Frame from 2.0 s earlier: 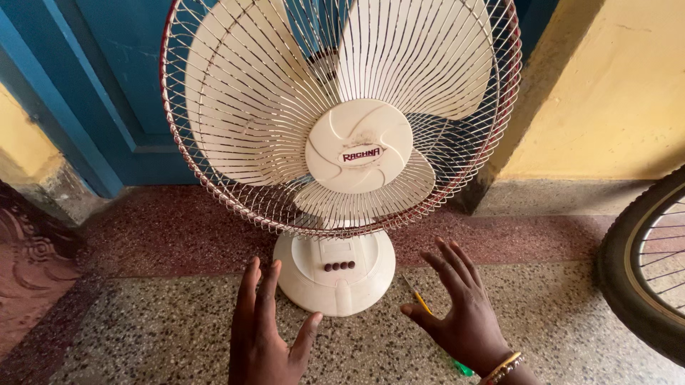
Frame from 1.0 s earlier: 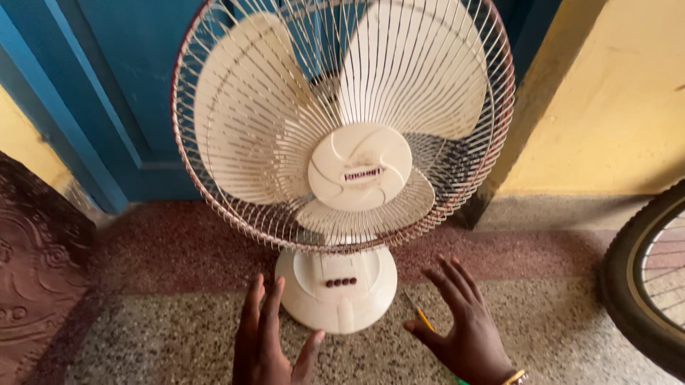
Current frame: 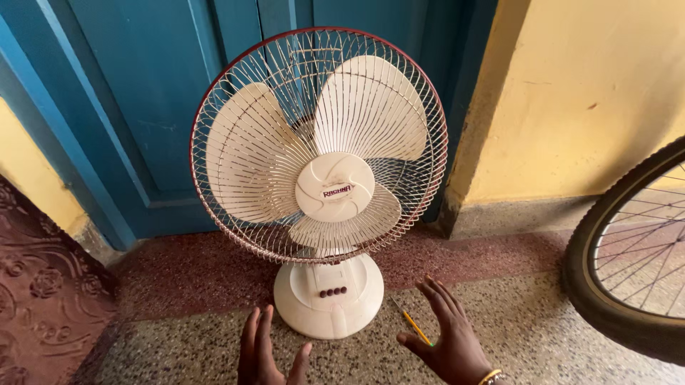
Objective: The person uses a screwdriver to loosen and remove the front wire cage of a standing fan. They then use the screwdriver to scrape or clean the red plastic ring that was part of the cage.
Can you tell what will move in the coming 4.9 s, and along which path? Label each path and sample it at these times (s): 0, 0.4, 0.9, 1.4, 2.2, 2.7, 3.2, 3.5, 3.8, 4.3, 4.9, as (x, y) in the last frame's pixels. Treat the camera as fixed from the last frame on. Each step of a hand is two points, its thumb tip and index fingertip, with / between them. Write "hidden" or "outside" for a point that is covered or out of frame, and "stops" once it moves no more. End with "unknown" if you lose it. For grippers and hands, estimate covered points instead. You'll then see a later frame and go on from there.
yellow screwdriver shaft: (415, 326) (415, 326) (415, 326) (415, 326) (426, 339) (406, 282) (396, 288) (398, 287) (398, 288) (451, 237) (453, 184)
green screwdriver handle: hidden hidden hidden hidden (453, 359) (438, 301) (424, 306) (429, 308) (428, 312) (436, 270) (436, 225)
left hand: (304, 346)/(268, 306) (306, 357)/(260, 314) (303, 348)/(269, 311) (318, 349)/(287, 314) (324, 378)/(308, 351) (364, 364)/(353, 360) (325, 271)/(327, 267) (324, 272)/(329, 268) (323, 275)/(332, 270) (292, 274)/(325, 273) (207, 205)/(227, 187)
right hand: (398, 337)/(418, 277) (408, 342)/(436, 277) (408, 329)/(428, 282) (414, 334)/(422, 318) (450, 352)/(457, 352) (427, 300)/(427, 301) (416, 303)/(416, 303) (421, 305)/(418, 308) (420, 308)/(416, 315) (433, 248)/(424, 266) (435, 206)/(434, 216)

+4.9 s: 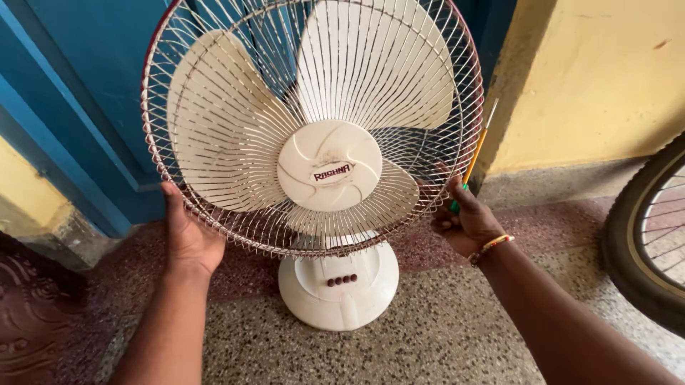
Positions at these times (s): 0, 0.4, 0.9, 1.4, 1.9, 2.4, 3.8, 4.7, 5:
white table fan with red-rimmed wire cage: (330, 166) (345, 172) (340, 183) stops
yellow screwdriver shaft: (477, 151) (500, 157) (499, 172) (503, 188) (311, 299) (286, 316) (328, 328) (336, 330) (338, 335)
green screwdriver handle: (457, 202) (474, 212) (471, 223) (489, 245) (358, 343) hidden (395, 307) (392, 311) (390, 317)
left hand: (164, 188)/(200, 164) (182, 190)/(212, 171) (177, 190)/(211, 171) (242, 247)/(239, 260) (294, 289)/(316, 295) (282, 316)/(303, 321) (323, 335)/(320, 325) (330, 338)/(327, 327) (333, 339)/(329, 334)
right hand: (456, 178)/(454, 190) (476, 184)/(474, 201) (472, 200)/(471, 217) (492, 227)/(465, 236) (352, 328)/(337, 339) (309, 348)/(314, 336) (387, 315)/(377, 299) (385, 322)/(376, 305) (386, 324)/(378, 310)

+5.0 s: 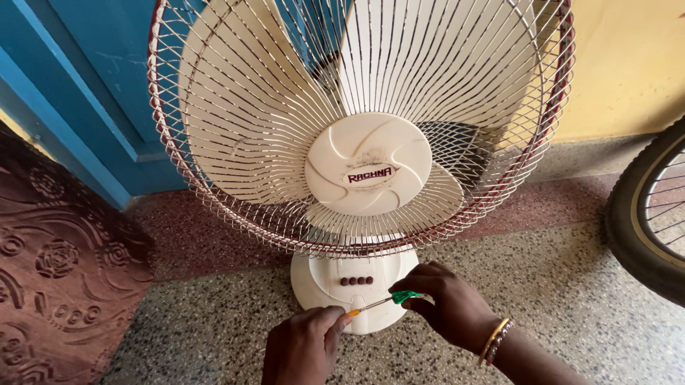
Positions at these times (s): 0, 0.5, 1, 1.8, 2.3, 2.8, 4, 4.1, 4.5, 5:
yellow screwdriver shaft: (351, 313) (372, 317) (387, 321) (379, 285) (367, 287) (373, 289) (431, 250) (426, 253) stops
green screwdriver handle: (407, 296) (403, 309) (419, 316) (445, 295) (436, 300) (436, 301) (480, 257) (476, 258) stops
left hand: (347, 318)/(341, 313) (367, 319)/(355, 332) (386, 315)/(370, 335) (362, 291)/(358, 276) (375, 287)/(383, 284) (377, 286)/(384, 288) (353, 257)/(356, 254) stops
right hand: (402, 304)/(393, 289) (397, 318)/(386, 302) (407, 327)/(403, 317) (427, 301)/(427, 295) (422, 309)/(418, 297) (421, 305)/(419, 299) (462, 260)/(459, 254) (457, 260)/(454, 253) stops

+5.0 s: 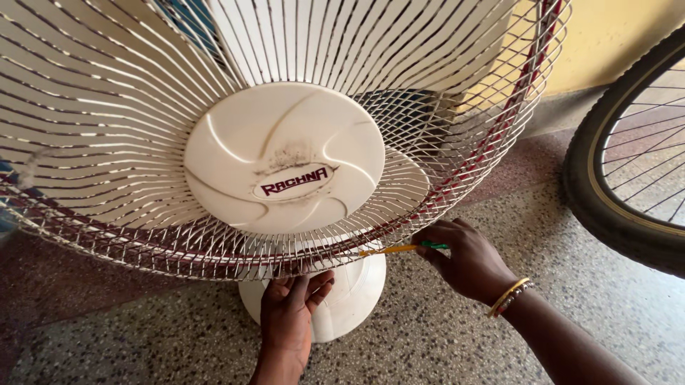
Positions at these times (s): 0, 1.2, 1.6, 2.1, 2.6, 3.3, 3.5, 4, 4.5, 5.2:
white table fan with red-rimmed wire cage: (285, 158) (271, 158) (270, 158) (278, 159) (268, 162) (277, 159) stops
green screwdriver handle: (433, 245) (436, 254) (438, 251) (432, 250) (438, 249) (435, 250) (437, 244) (438, 244) (439, 249) (450, 246)
left hand: (304, 272)/(307, 261) (313, 274)/(324, 281) (315, 274)/(325, 281) (317, 272)/(325, 276) (305, 269)/(316, 279) (311, 273)/(320, 273) (311, 272)/(318, 276) (309, 268)/(319, 269) (310, 268)/(321, 277) (305, 271)/(310, 277)
right hand: (418, 252)/(411, 240) (418, 263)/(412, 254) (423, 259)/(420, 255) (421, 256)/(424, 257) (420, 258)/(426, 257) (419, 255)/(431, 264) (413, 252)/(430, 257) (421, 255)/(430, 255) (422, 253)/(430, 260) (430, 251)/(434, 253)

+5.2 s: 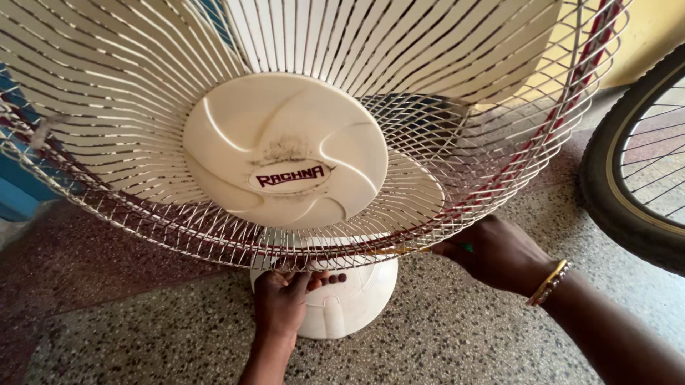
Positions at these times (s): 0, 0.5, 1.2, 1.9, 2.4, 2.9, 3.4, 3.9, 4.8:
white table fan with red-rimmed wire cage: (286, 151) (286, 155) (287, 158) (278, 158) (275, 159) (269, 158) (280, 157) (292, 157) (297, 153)
green screwdriver handle: (461, 247) (451, 247) (450, 252) (443, 253) (442, 256) (444, 250) (453, 248) (454, 247) (440, 254)
left hand: (312, 267)/(317, 272) (312, 270)/(319, 276) (312, 269)/(321, 275) (305, 273)/(315, 275) (306, 268)/(313, 273) (305, 271)/(313, 277) (300, 272)/(306, 277) (301, 274)/(307, 278) (308, 262)/(314, 262)
right hand: (441, 252)/(444, 254) (436, 258)/(455, 263) (431, 265)/(452, 269) (429, 260)/(446, 270) (423, 269)/(438, 268) (423, 257)/(435, 261) (431, 253)/(435, 252) (433, 252)/(436, 251) (433, 253)/(446, 264)

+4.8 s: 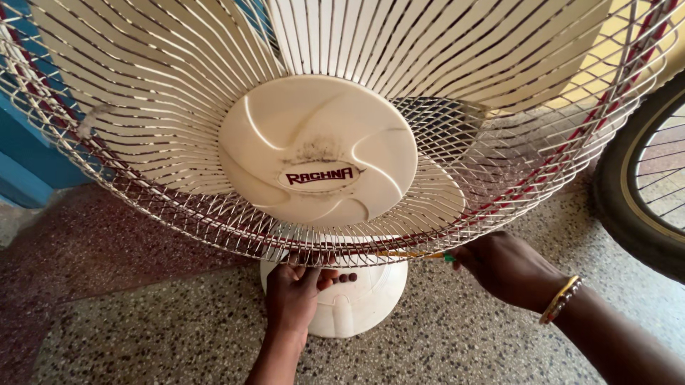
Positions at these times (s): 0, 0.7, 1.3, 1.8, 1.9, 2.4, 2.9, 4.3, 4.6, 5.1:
green screwdriver handle: (456, 258) (464, 255) (473, 252) (467, 251) (472, 255) (466, 257) (470, 254) (466, 256) (454, 265) (456, 263)
left hand: (323, 259)/(330, 260) (325, 261)/(330, 259) (318, 262)/(320, 271) (315, 267)/(318, 270) (317, 267)/(317, 273) (320, 262)/(322, 263) (321, 263)/(324, 268) (319, 267)/(320, 273) (317, 265)/(317, 271) (318, 264)/(323, 264)
right hand: (449, 256)/(461, 268) (444, 263)/(453, 261) (450, 255)/(456, 255) (447, 264)/(455, 258) (452, 259)/(464, 264) (449, 264)/(469, 270) (451, 259)/(461, 259) (447, 268)/(451, 261) (447, 264)/(457, 272) (448, 262)/(452, 267)

